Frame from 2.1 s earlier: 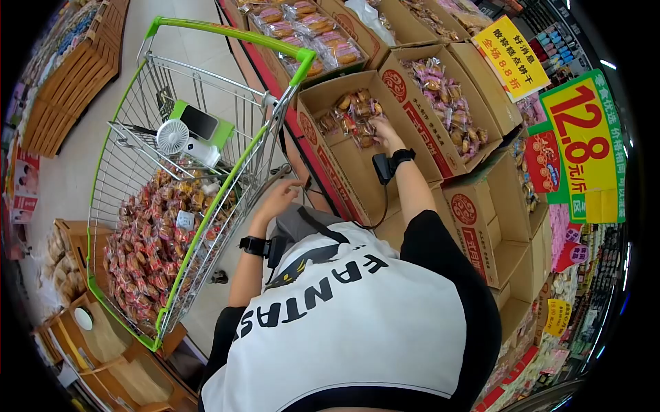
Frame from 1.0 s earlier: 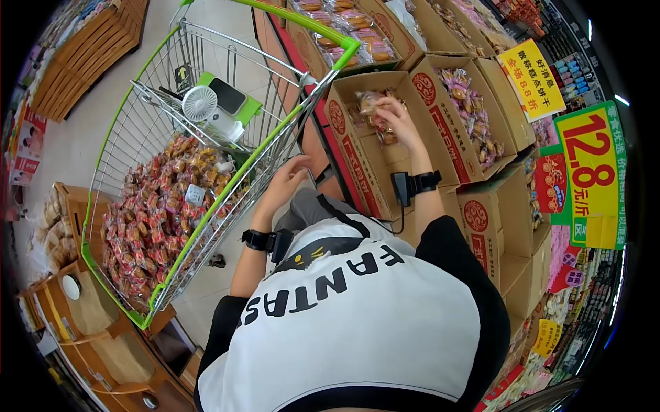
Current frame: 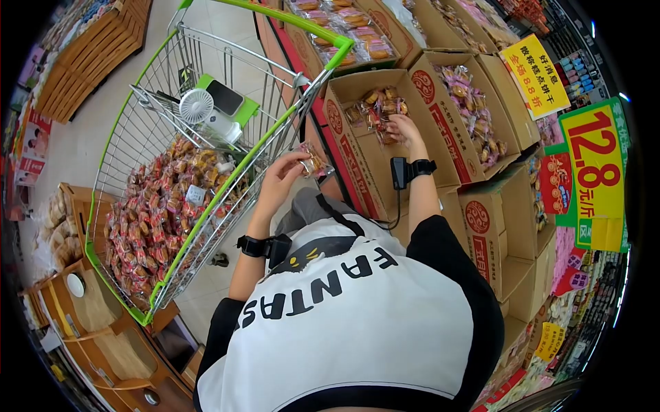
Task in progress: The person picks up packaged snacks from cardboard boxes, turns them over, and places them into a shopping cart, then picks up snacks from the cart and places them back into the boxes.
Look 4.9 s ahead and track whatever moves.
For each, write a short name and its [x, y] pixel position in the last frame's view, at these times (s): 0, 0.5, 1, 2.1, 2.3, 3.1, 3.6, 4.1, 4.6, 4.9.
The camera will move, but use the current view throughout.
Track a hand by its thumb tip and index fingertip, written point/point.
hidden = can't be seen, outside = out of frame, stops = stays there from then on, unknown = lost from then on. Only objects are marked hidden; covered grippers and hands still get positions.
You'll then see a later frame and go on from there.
small pastry in clear red-striped wrapper: [312, 163] [313, 166] [308, 167] [271, 162] [249, 161] [166, 210] [175, 221] [162, 254] [119, 287] hidden
small pastry in clear red-striped wrapper: hidden [385, 128] [381, 127] [335, 129] [306, 135] [196, 181] [206, 198] [174, 251] hidden hidden
left hand: [301, 164]/[307, 154] [301, 168]/[306, 157] [298, 170]/[302, 160] [261, 172]/[262, 153] [247, 173]/[230, 144] [175, 224]/[161, 219] [185, 228]/[177, 221] [170, 266]/[153, 262] [130, 288]/[119, 284] [159, 272]/[154, 269]
right hand: [389, 113]/[387, 111] [377, 133]/[378, 128] [376, 134]/[381, 131] [346, 131]/[326, 110] [319, 144]/[298, 121] [205, 182]/[191, 161] [203, 194]/[194, 177] [165, 239]/[166, 239] [127, 257]/[124, 245] [159, 238]/[155, 232]

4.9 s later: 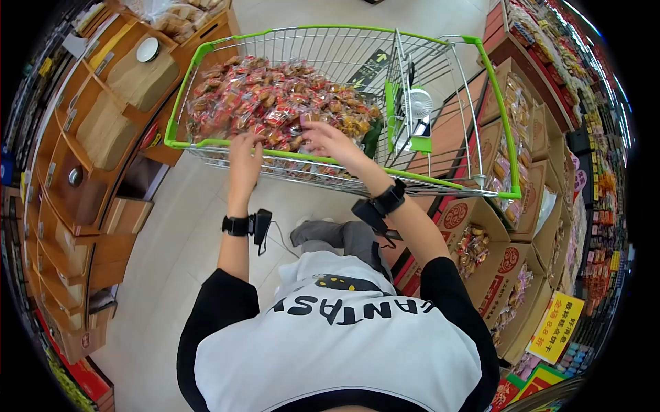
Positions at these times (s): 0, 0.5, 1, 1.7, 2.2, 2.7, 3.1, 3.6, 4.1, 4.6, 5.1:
small pastry in clear red-striped wrapper: hidden hidden hidden hidden [461, 256] [463, 257] [463, 256] [462, 256] [461, 253] [488, 236] [506, 217]
small pastry in clear red-striped wrapper: hidden hidden hidden hidden [467, 266] [470, 268] [470, 267] [468, 268] [469, 265] [508, 240] [530, 226]
left hand: [260, 142]/[261, 135] [360, 173]/[365, 169] [421, 203]/[426, 204] [450, 235]/[454, 238] [450, 236]/[452, 238] [445, 235]/[448, 237] [441, 235]/[444, 237] [436, 233]/[439, 235] [436, 233]/[439, 234] [431, 242]/[433, 245] [408, 280]/[410, 291]
right hand: [312, 131]/[306, 121] [381, 185]/[370, 177] [462, 216]/[456, 208] [479, 262]/[477, 259] [471, 266]/[464, 265] [471, 267]/[466, 266] [471, 267]/[467, 267] [465, 263]/[465, 263] [466, 261]/[466, 261] [501, 245]/[501, 243] [517, 231]/[517, 230]

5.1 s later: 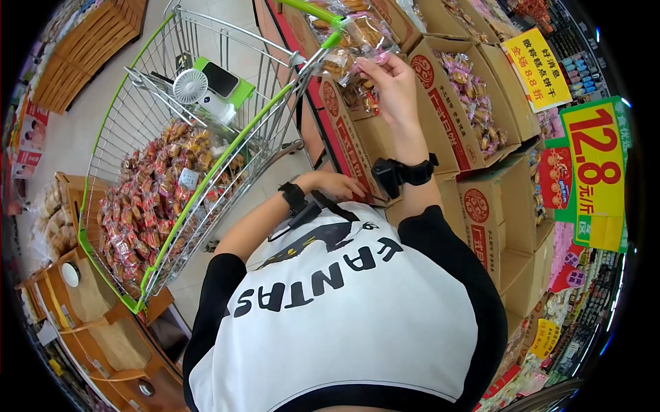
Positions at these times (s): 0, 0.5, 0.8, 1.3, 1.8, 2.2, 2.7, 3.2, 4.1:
small pastry in clear red-striped wrapper: [336, 62] [297, 76] [267, 111] [238, 167] [228, 175] [213, 179] [227, 210] [198, 212] [111, 259]
small pastry in clear red-striped wrapper: [369, 36] [317, 34] [278, 82] [254, 191] [260, 197] [254, 192] [228, 209] [189, 206] [103, 255]
left hand: [350, 195]/[364, 198] [313, 169]/[327, 163] [304, 198]/[312, 194] [203, 159]/[239, 147] [211, 198]/[199, 171] [207, 202]/[192, 181] [194, 208]/[210, 195] [185, 223]/[180, 212] [104, 280]/[100, 280]
right hand: [360, 59]/[362, 57] [323, 71]/[326, 61] [296, 107]/[296, 84] [274, 163]/[271, 155] [261, 158]/[263, 153] [256, 156]/[258, 152] [227, 173]/[226, 171] [193, 187]/[182, 183] [109, 242]/[101, 227]

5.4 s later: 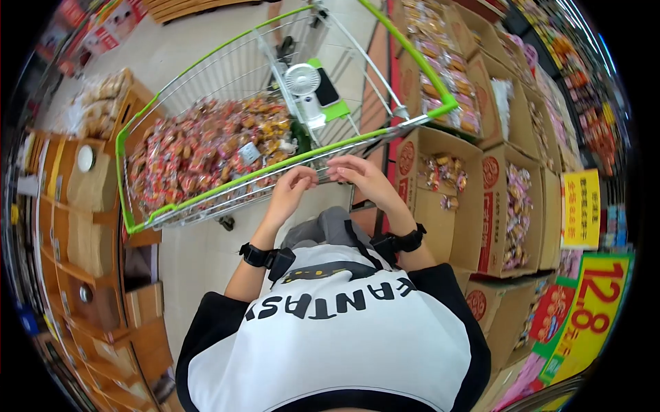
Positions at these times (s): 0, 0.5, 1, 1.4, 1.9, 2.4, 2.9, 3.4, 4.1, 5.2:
small pastry in clear red-striped wrapper: [450, 202] [450, 202] [450, 202] [450, 203] [445, 197] [447, 190] [443, 189] [447, 193] [462, 159] [339, 168]
small pastry in clear red-striped wrapper: hidden hidden hidden hidden hidden [435, 179] [432, 176] [434, 181] [450, 173] [323, 191]
left hand: [309, 176]/[316, 173] [371, 178]/[378, 178] [373, 178]/[380, 179] [362, 178]/[369, 176] [355, 175]/[362, 175] [343, 175]/[351, 175] [330, 176]/[337, 175] [319, 177]/[326, 176] [321, 179]/[329, 177] [325, 207]/[320, 173]
right hand: [341, 166]/[330, 161] [428, 164]/[422, 158] [446, 191]/[450, 189] [437, 192]/[442, 193] [438, 193]/[440, 194] [431, 186]/[438, 187] [426, 180]/[437, 185] [426, 185]/[439, 190] [458, 166]/[454, 165] [339, 202]/[338, 177]

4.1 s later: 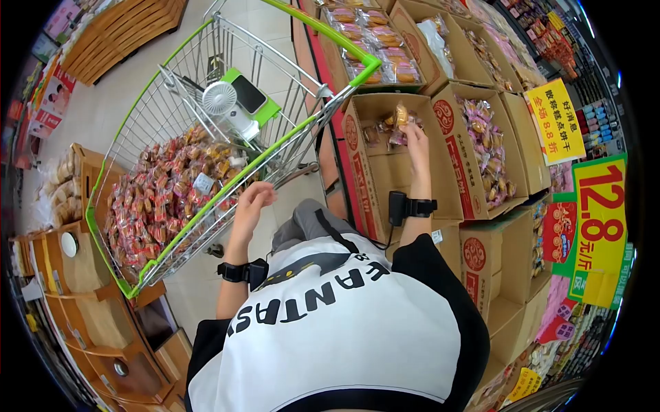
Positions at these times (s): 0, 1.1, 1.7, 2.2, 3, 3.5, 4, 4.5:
small pastry in clear red-striped wrapper: [402, 116] [240, 197] [206, 176] [177, 183] [228, 164] [298, 158] [298, 152] [295, 141]
small pastry in clear red-striped wrapper: [398, 134] [262, 206] [236, 198] [223, 191] [255, 183] [283, 175] [276, 165] [282, 161]
left hand: [264, 190]/[272, 185] [269, 221]/[255, 190] [231, 206]/[220, 183] [223, 201]/[217, 178] [253, 197]/[249, 161] [283, 185]/[279, 154] [272, 173]/[269, 146] [278, 158]/[268, 135]
right hand: [404, 123]/[400, 123] [281, 211]/[272, 188] [267, 168]/[259, 130] [260, 161]/[240, 158] [291, 163]/[274, 147] [319, 163]/[311, 144] [311, 170]/[306, 150] [305, 168]/[302, 151]

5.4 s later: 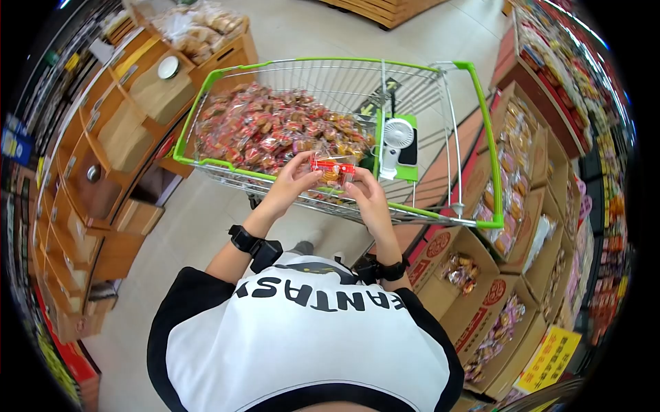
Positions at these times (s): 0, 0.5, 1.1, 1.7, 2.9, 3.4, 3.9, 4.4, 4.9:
small pastry in clear red-striped wrapper: [332, 170] [264, 179] hidden hidden hidden hidden hidden hidden hidden
small pastry in clear red-striped wrapper: [327, 177] [263, 186] hidden hidden hidden hidden hidden hidden hidden
left hand: [320, 170]/[318, 152] [251, 179]/[252, 179] [203, 149]/[207, 147] [304, 157]/[311, 154] [408, 222]/[415, 223] [437, 265]/[441, 269] [458, 274]/[460, 275] [445, 263]/[447, 255] [436, 258]/[438, 254]
right hand: [348, 181]/[347, 168] [277, 175]/[275, 172] [262, 138]/[268, 118] [317, 188]/[325, 185] [455, 278]/[457, 276] [459, 302]/[459, 299] [457, 292]/[457, 289] [441, 265]/[441, 260] [435, 260]/[441, 261]

